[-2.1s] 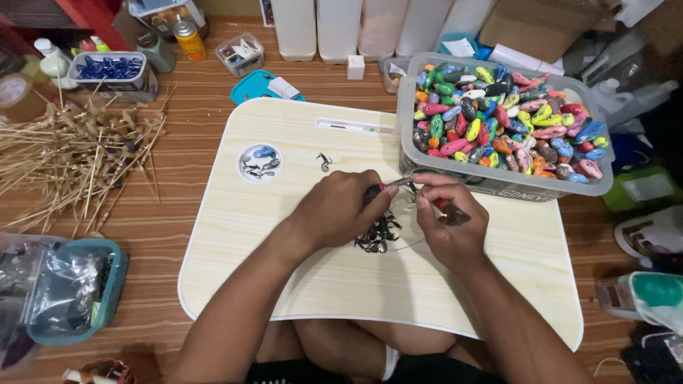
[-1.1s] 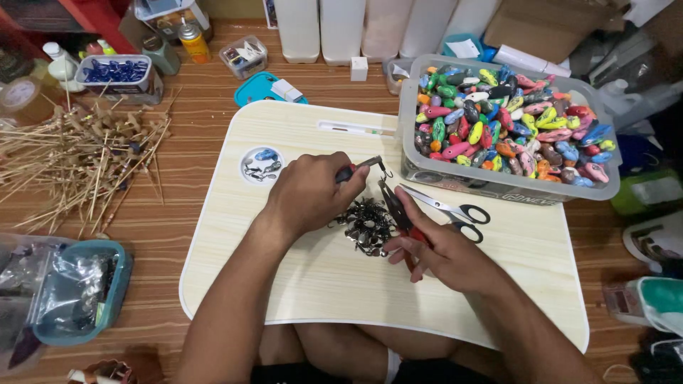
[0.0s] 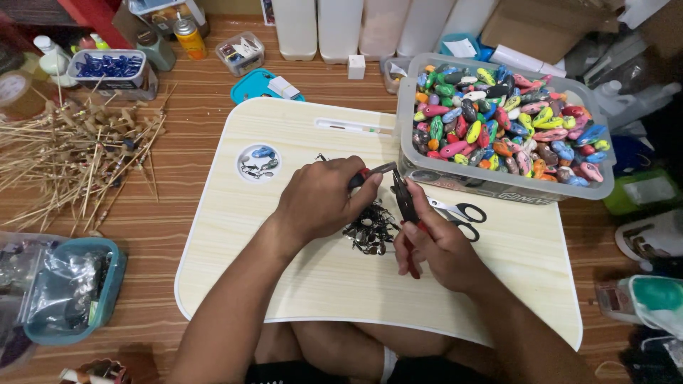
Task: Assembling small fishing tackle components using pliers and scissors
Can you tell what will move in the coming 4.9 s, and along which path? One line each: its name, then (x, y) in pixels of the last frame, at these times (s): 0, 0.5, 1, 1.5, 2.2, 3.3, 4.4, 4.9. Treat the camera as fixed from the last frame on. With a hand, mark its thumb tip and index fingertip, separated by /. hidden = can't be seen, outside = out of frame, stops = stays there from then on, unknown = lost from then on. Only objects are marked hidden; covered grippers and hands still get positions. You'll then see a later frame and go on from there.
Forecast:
small red and black pliers: (368, 175) (369, 178) (366, 176) (347, 165) (355, 174) (355, 173) (367, 185) (380, 179)
red-handled needle-nose pliers: (409, 214) (413, 220) (410, 218) (405, 229) (404, 226) (437, 203) (429, 206) (443, 212)
fishing hook with spinner blade: (396, 174) (400, 179) (395, 179) (373, 172) (379, 180) (386, 189) (396, 197) (403, 203)
left hand: (377, 179)/(357, 183) (384, 183)/(362, 183) (383, 178)/(360, 182) (362, 171)/(336, 167) (371, 183)/(346, 175) (372, 179)/(348, 177) (383, 191)/(360, 190) (398, 192)/(395, 193)
right hand: (414, 225)/(410, 179) (418, 229)/(410, 180) (417, 228)/(408, 180) (405, 239)/(401, 186) (405, 232)/(396, 184) (424, 222)/(414, 197) (400, 205)/(406, 200) (401, 213)/(406, 211)

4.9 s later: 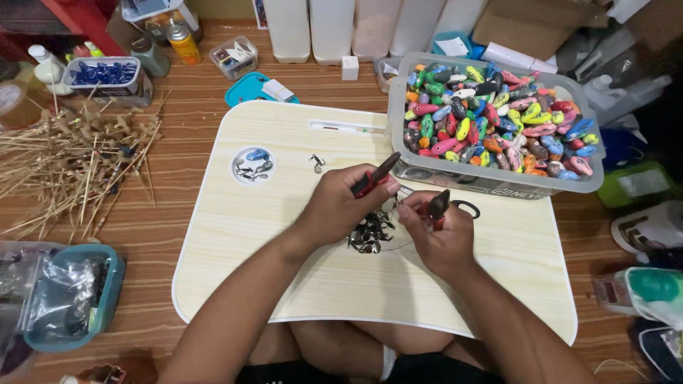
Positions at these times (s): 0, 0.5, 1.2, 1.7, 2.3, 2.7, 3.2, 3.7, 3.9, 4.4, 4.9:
small red and black pliers: (375, 177) (373, 176) (369, 172) (306, 126) (317, 145) (336, 200) (359, 165) (379, 185) (376, 186) (381, 195) (382, 195)
red-handled needle-nose pliers: (438, 208) (435, 211) (437, 188) (438, 184) (433, 191) (433, 191) (430, 203) (437, 219) (449, 222) stops
fishing hook with spinner blade: (397, 199) (394, 201) (393, 196) (328, 147) (325, 158) (323, 166) stops
fishing hook with spinner blade: hidden hidden hidden (327, 216) (327, 216) (349, 200) (383, 176) (402, 195) (411, 196) stops
left hand: (393, 189)/(390, 190) (391, 190)/(388, 191) (388, 185)/(386, 183) (325, 136)/(322, 129) (322, 164)/(317, 154) (321, 225)/(325, 215) (381, 188)/(374, 181) (399, 205)/(394, 197) (391, 197)/(391, 192) (388, 204)/(380, 200) (387, 206)/(379, 204)
right hand: (396, 210)/(401, 208) (396, 215)/(400, 210) (415, 209)/(414, 196) (428, 196)/(417, 185) (423, 200)/(419, 190) (422, 201)/(419, 192) (396, 213)/(400, 202) (404, 207)/(407, 204) (417, 204)/(419, 205) stops

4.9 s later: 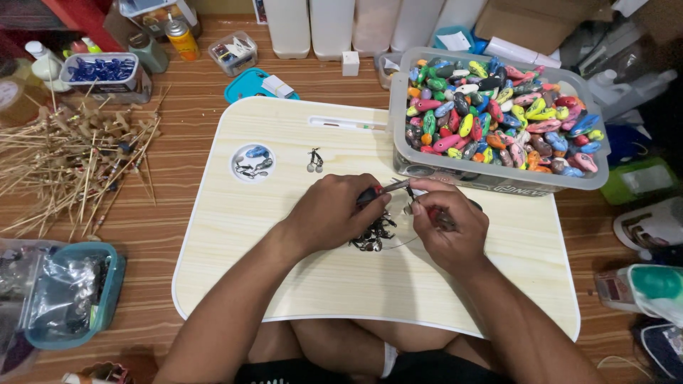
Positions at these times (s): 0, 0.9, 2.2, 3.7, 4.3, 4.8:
small red and black pliers: (380, 191) (347, 168) (370, 188) (354, 189) (356, 189) (344, 171)
red-handled needle-nose pliers: (443, 219) (419, 192) (422, 191) (412, 207) (414, 209) (418, 199)
fishing hook with spinner blade: (410, 197) (378, 171) (396, 191) (378, 198) (380, 199) (370, 178)
left hand: (384, 202)/(377, 200) (357, 175)/(340, 174) (380, 190)/(359, 194) (365, 193)/(342, 188) (366, 192)/(346, 191) (359, 172)/(336, 176)
right hand: (415, 202)/(417, 206) (405, 205)/(402, 186) (392, 210)/(405, 191) (430, 221)/(414, 203) (425, 217)/(417, 213) (424, 216)/(406, 185)

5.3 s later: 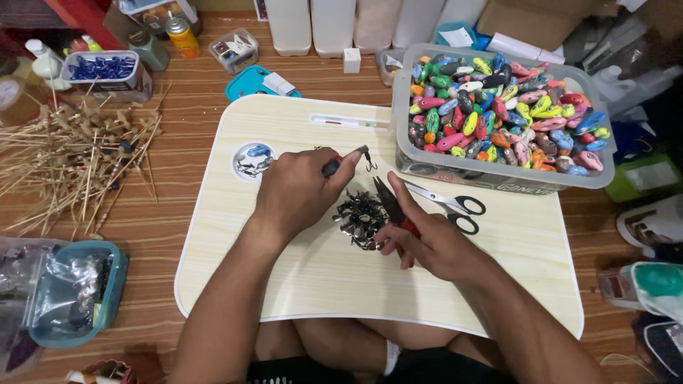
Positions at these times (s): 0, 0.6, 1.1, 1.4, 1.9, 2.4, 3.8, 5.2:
small red and black pliers: (339, 161) (351, 169) (357, 168) (358, 169) (358, 167) (344, 160) (348, 170) (381, 179)
red-handled needle-nose pliers: (396, 213) (396, 206) (400, 205) (402, 207) (400, 208) (406, 209) (416, 217) (452, 183)
fishing hook with spinner blade: (369, 161) (380, 167) (387, 167) (387, 169) (388, 168) (372, 165) (379, 172) (416, 190)
left hand: (356, 158)/(336, 173) (366, 165)/(349, 177) (372, 165)/(354, 179) (373, 166)/(355, 180) (375, 164)/(356, 178) (359, 160)/(335, 165) (365, 167)/(338, 182) (402, 193)/(404, 191)
right hand: (393, 230)/(388, 172) (394, 222)/(390, 169) (404, 214)/(398, 168) (405, 218)/(402, 170) (402, 219)/(400, 168) (406, 224)/(404, 166) (420, 243)/(399, 179) (431, 187)/(425, 192)

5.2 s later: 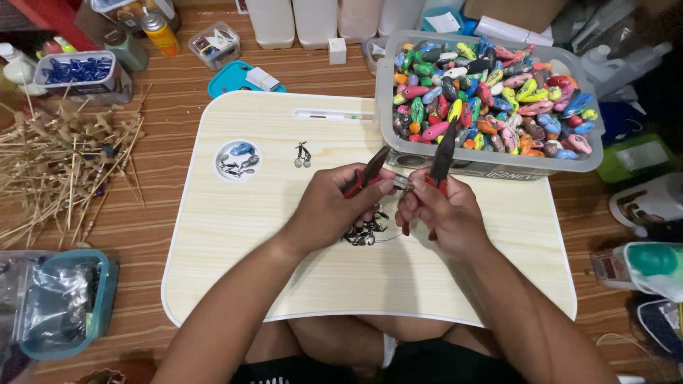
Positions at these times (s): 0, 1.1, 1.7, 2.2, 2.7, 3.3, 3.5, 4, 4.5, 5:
small red and black pliers: (365, 174) (362, 183) (370, 189) (370, 190) (368, 190) (361, 185) (342, 171) (301, 143) (331, 163) (347, 175)
red-handled needle-nose pliers: (439, 174) (432, 195) (425, 205) (422, 207) (418, 210) (407, 206) (412, 198) (433, 170) (410, 172) (384, 192)
fishing hook with spinner blade: (402, 183) (388, 183) (392, 191) (389, 192) (386, 193) (376, 192) (355, 182) (307, 161) stops
left hand: (387, 187)/(389, 184) (387, 198)/(391, 176) (390, 203)/(397, 183) (389, 204)/(397, 187) (385, 207)/(396, 193) (373, 201)/(383, 189) (351, 180)/(365, 165) (297, 157)/(305, 141) (334, 176)/(336, 172) (349, 191)/(350, 185)
right hand: (417, 179)/(412, 184) (433, 212)/(418, 186) (430, 221)/(413, 198) (426, 224)/(412, 203) (416, 223)/(403, 200) (411, 217)/(395, 201) (413, 214)/(402, 190) (424, 186)/(412, 174) (403, 198)/(397, 188) (387, 224)/(389, 206)

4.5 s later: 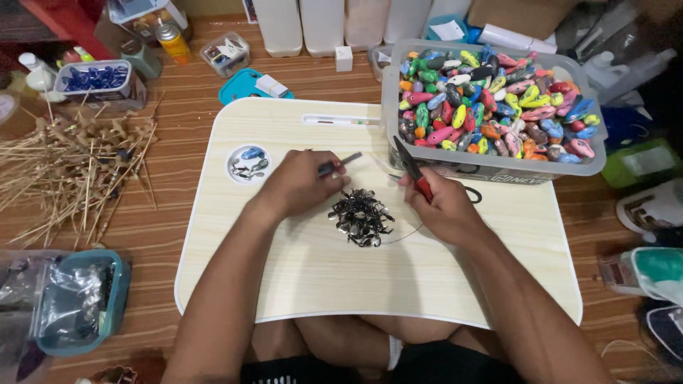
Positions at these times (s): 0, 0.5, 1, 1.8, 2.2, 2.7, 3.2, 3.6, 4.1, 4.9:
small red and black pliers: (337, 164) (353, 176) (355, 174) (378, 193) (369, 178) (370, 181) (375, 188) (376, 186) (373, 183) (361, 171)
red-handled needle-nose pliers: (414, 174) (390, 194) (420, 189) (450, 175) (441, 175) (444, 172) (450, 165) (451, 164) (449, 169) (427, 194)
fishing hook with spinner blade: hidden hidden (387, 206) (398, 197) (396, 195) (400, 199) (405, 193) (402, 190) (397, 187) (388, 198)
left hand: (340, 177)/(342, 173) (355, 192)/(356, 187) (365, 187)/(363, 192) (391, 210)/(397, 201) (387, 199)/(391, 173) (375, 200)/(382, 179) (376, 210)/(383, 187) (398, 209)/(397, 188) (395, 206)/(392, 185) (377, 199)/(377, 170)
right hand: (408, 199)/(402, 189) (392, 225)/(394, 207) (393, 215)/(404, 203) (408, 197)/(425, 189) (402, 202)/(419, 191) (404, 204)/(421, 191) (409, 195)/(425, 184) (411, 189)/(427, 180) (407, 192)/(422, 185) (398, 202)/(404, 199)

